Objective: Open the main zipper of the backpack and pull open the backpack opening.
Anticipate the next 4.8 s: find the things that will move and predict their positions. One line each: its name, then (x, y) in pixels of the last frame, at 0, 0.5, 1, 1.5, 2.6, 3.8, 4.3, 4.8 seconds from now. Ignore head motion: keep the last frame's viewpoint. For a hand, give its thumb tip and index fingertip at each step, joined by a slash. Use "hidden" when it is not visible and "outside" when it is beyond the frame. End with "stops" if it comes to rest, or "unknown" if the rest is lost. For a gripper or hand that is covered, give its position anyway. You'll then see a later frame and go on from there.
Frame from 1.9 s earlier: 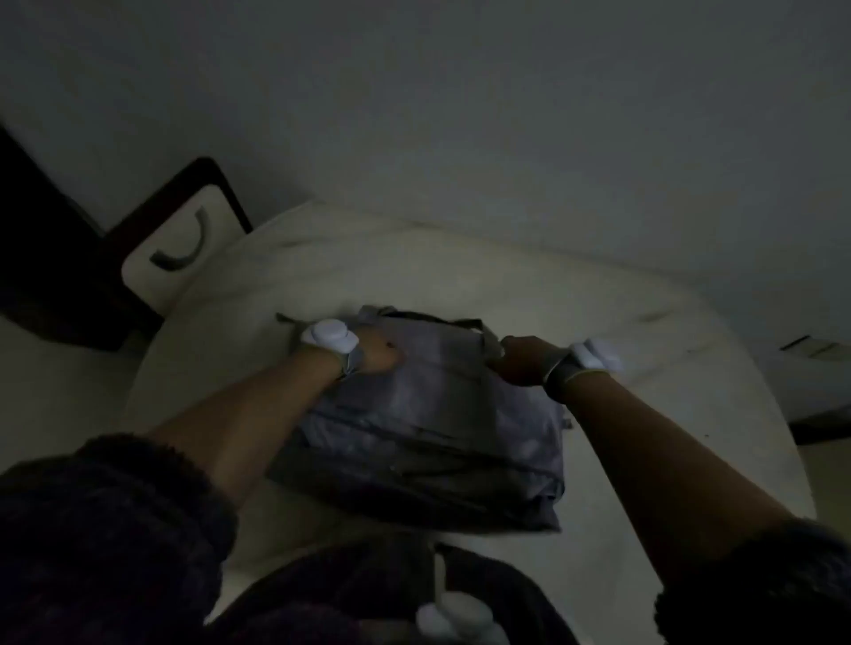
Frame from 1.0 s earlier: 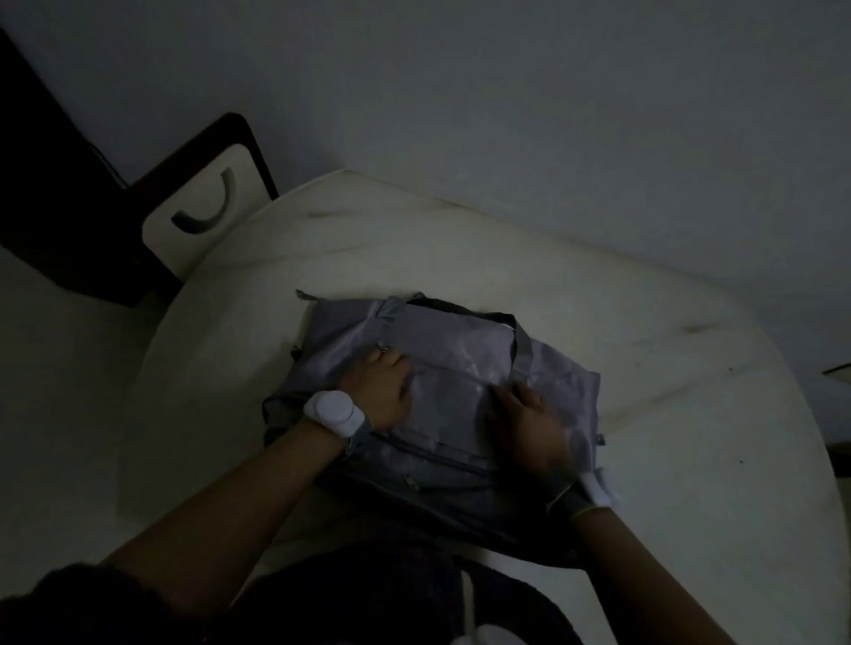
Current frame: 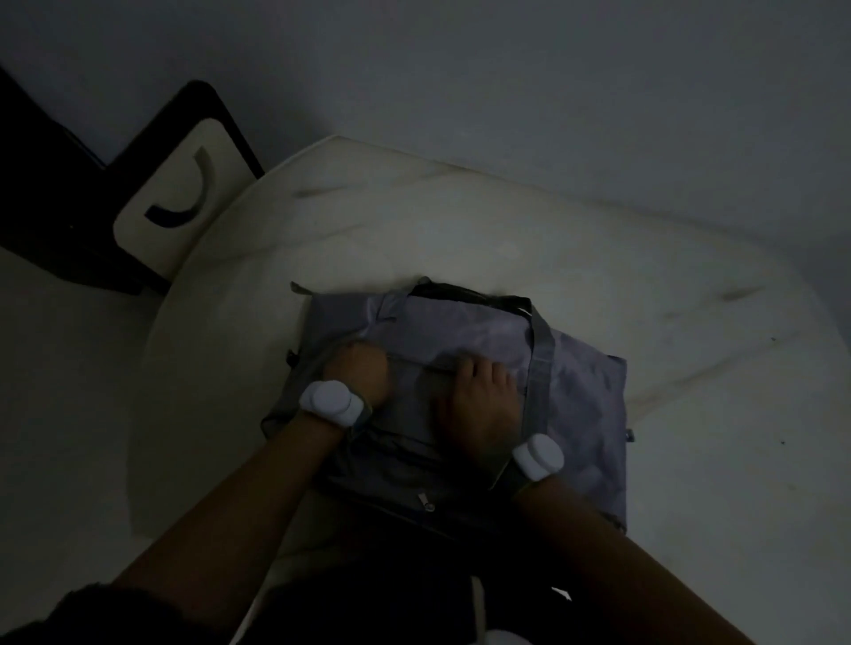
gray-purple zippered bag: (449, 415) (452, 418) (454, 428) (453, 424) (460, 425) (463, 435) (455, 432) (455, 408)
left hand: (383, 358)/(376, 363) (383, 361)/(374, 351) (448, 425)/(457, 391) (391, 380)/(387, 360) (381, 366)/(374, 376) (379, 355)/(351, 378) (392, 353)/(367, 365) (425, 313)/(389, 290)
right hand: (441, 398)/(465, 385) (474, 393)/(498, 381) (475, 428)/(501, 422) (465, 444)/(475, 427) (384, 386)/(388, 361) (479, 363)/(493, 396) (540, 389)/(548, 408) (539, 349)/(570, 344)

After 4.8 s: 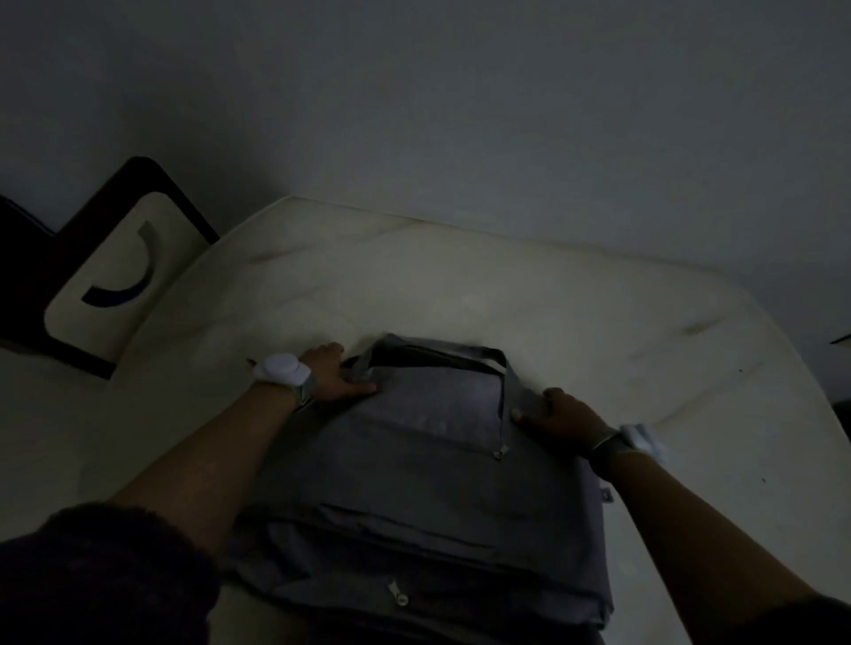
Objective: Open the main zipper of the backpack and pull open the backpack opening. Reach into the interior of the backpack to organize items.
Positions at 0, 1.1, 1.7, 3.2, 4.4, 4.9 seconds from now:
gray-purple zippered bag: (425, 485) (424, 533) (450, 551) (437, 563) (427, 495) (438, 484)
left hand: (385, 387)/(349, 358) (353, 446)/(333, 451) (388, 548)/(387, 469) (310, 560)/(317, 552) (531, 612)/(519, 594) (511, 554)/(495, 565)
right hand: (509, 413)/(542, 399) (525, 443)/(557, 458) (613, 566)/(594, 475) (392, 512)/(407, 534) (668, 556)/(672, 484) (699, 524)/(699, 529)

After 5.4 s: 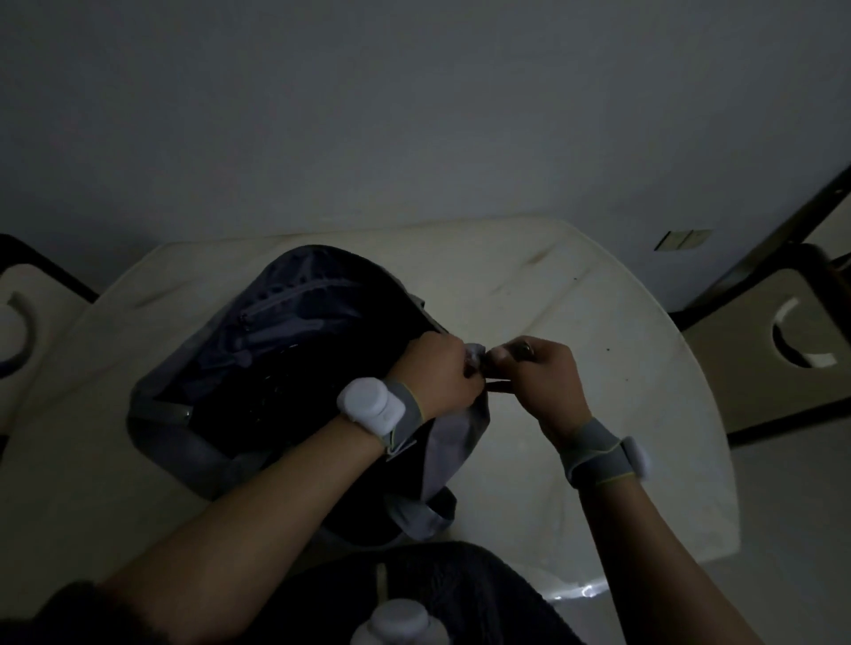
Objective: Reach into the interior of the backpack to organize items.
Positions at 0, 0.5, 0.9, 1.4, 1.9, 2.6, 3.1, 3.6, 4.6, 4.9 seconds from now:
gray-purple zippered bag: (312, 392) (315, 392) (315, 393) (316, 392) (316, 391) (316, 391) (338, 407) (331, 417) (315, 441) (331, 425)
left hand: (483, 370)/(460, 384) (465, 381)/(481, 365) (461, 382)/(447, 390) (454, 376)/(450, 392) (449, 376)/(440, 376) (453, 358)/(450, 359) (378, 344)/(372, 346) (336, 408)/(312, 390) (295, 466)/(276, 475) (314, 570)/(305, 554)
right hand: (498, 357)/(494, 366) (475, 357)/(475, 370) (484, 362)/(481, 375) (494, 365)/(484, 370) (475, 383)/(475, 384) (502, 350)/(492, 355) (557, 301)/(554, 315) (398, 379)/(409, 369) (365, 503)/(378, 532) (378, 465)/(383, 461)

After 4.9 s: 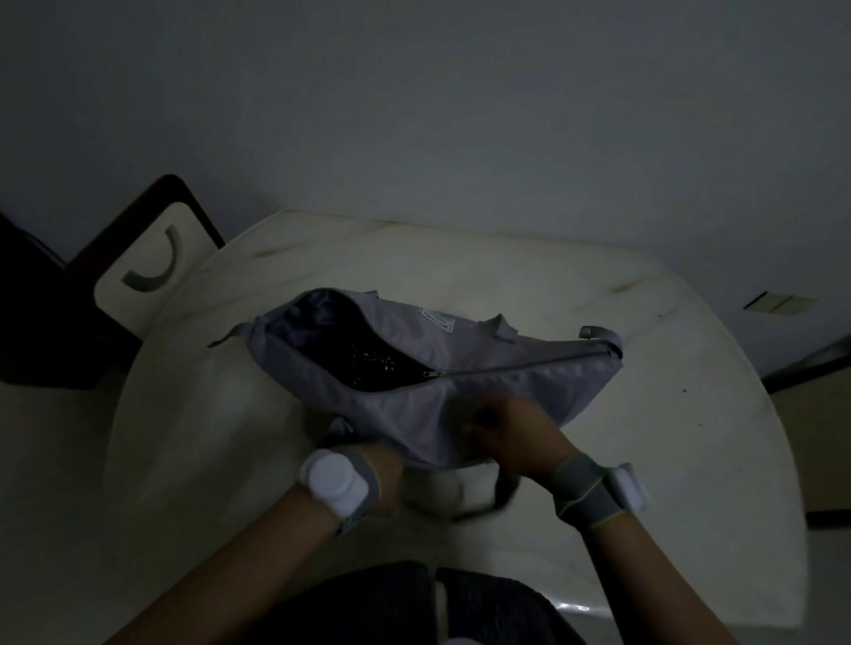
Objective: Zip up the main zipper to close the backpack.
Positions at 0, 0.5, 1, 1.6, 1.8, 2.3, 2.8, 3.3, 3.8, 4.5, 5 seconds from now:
gray-purple zippered bag: (432, 383) (432, 377) (441, 374) (432, 383) (426, 371) (435, 390) (454, 407) (460, 445) (463, 408) (456, 360) (458, 355)
left hand: (398, 503)/(388, 490) (450, 372)/(424, 382) (449, 326)/(437, 327) (357, 334)/(343, 333) (246, 295)/(227, 314) (385, 334)/(357, 339) (400, 365)/(385, 367) (410, 367)/(408, 343) (406, 295)/(404, 296) (408, 430)/(421, 395) (403, 435)/(412, 425)
right hand: (469, 427)/(471, 427) (463, 387)/(472, 376) (503, 342)/(497, 348) (418, 345)/(422, 342) (430, 315)/(431, 316) (518, 382)/(536, 377) (596, 381)/(590, 365) (526, 388)/(538, 372) (470, 468)/(485, 465) (487, 389)/(498, 407) (447, 378)/(462, 398)

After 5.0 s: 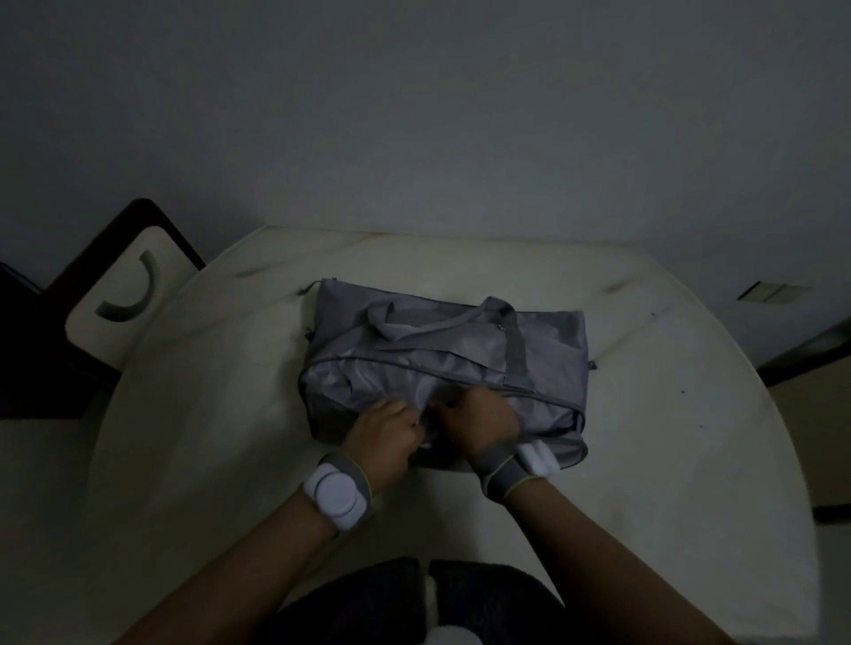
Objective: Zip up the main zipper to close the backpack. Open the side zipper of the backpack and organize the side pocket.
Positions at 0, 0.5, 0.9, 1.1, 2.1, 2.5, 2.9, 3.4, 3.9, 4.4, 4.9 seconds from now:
gray-purple zippered bag: (445, 375) (445, 373) (443, 375) (441, 390) (434, 397) (433, 396) (433, 398) (434, 397) (432, 398) (434, 397) (439, 395)
left hand: (392, 464)/(401, 453) (384, 457)/(390, 430) (357, 404)/(351, 401) (352, 387)/(350, 383) (391, 474)/(393, 464) (393, 475)/(394, 463) (394, 477)/(393, 467) (431, 433)/(411, 426) (433, 419)/(429, 416) (431, 392)/(420, 397) (439, 389)/(430, 391)
right hand: (435, 400)/(452, 420) (424, 411)/(434, 410) (563, 418)/(549, 395) (572, 413)/(565, 405) (424, 413)/(442, 415) (424, 416)/(429, 427) (424, 425)/(430, 438) (450, 413)/(459, 411) (466, 397)/(480, 411) (534, 397)/(545, 407) (548, 416)/(567, 427)

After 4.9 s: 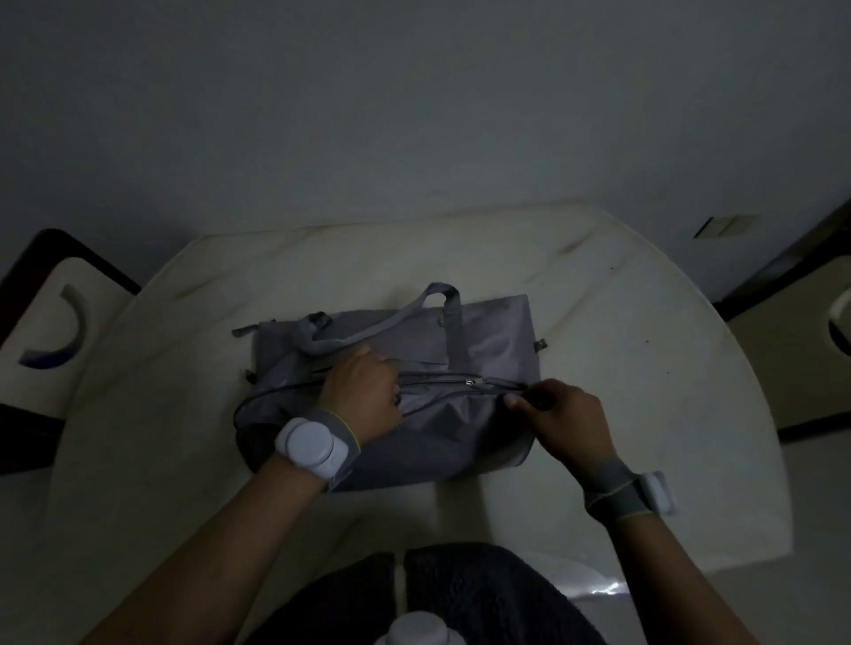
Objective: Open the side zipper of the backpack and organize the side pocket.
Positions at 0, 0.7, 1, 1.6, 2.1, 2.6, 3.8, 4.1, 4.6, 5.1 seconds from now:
gray-purple zippered bag: (392, 394) (401, 382) (394, 379) (393, 382) (397, 385) (396, 390) (386, 390) (383, 392) (378, 391) (370, 363)
left hand: (391, 388)/(382, 392) (434, 386)/(426, 385) (417, 374)/(414, 368) (425, 372)/(418, 374) (433, 384)/(424, 387) (433, 400)/(429, 398) (422, 390)/(413, 391) (412, 374)/(406, 374) (425, 343)/(423, 336) (454, 296)/(450, 303)
right hand: (506, 396)/(528, 402) (501, 406)/(511, 404) (524, 415)/(515, 399) (479, 425)/(490, 413) (518, 400)/(517, 400) (467, 378)/(478, 386) (481, 360)/(489, 378) (511, 372)/(531, 399) (489, 411)/(494, 405) (477, 357)/(489, 370)

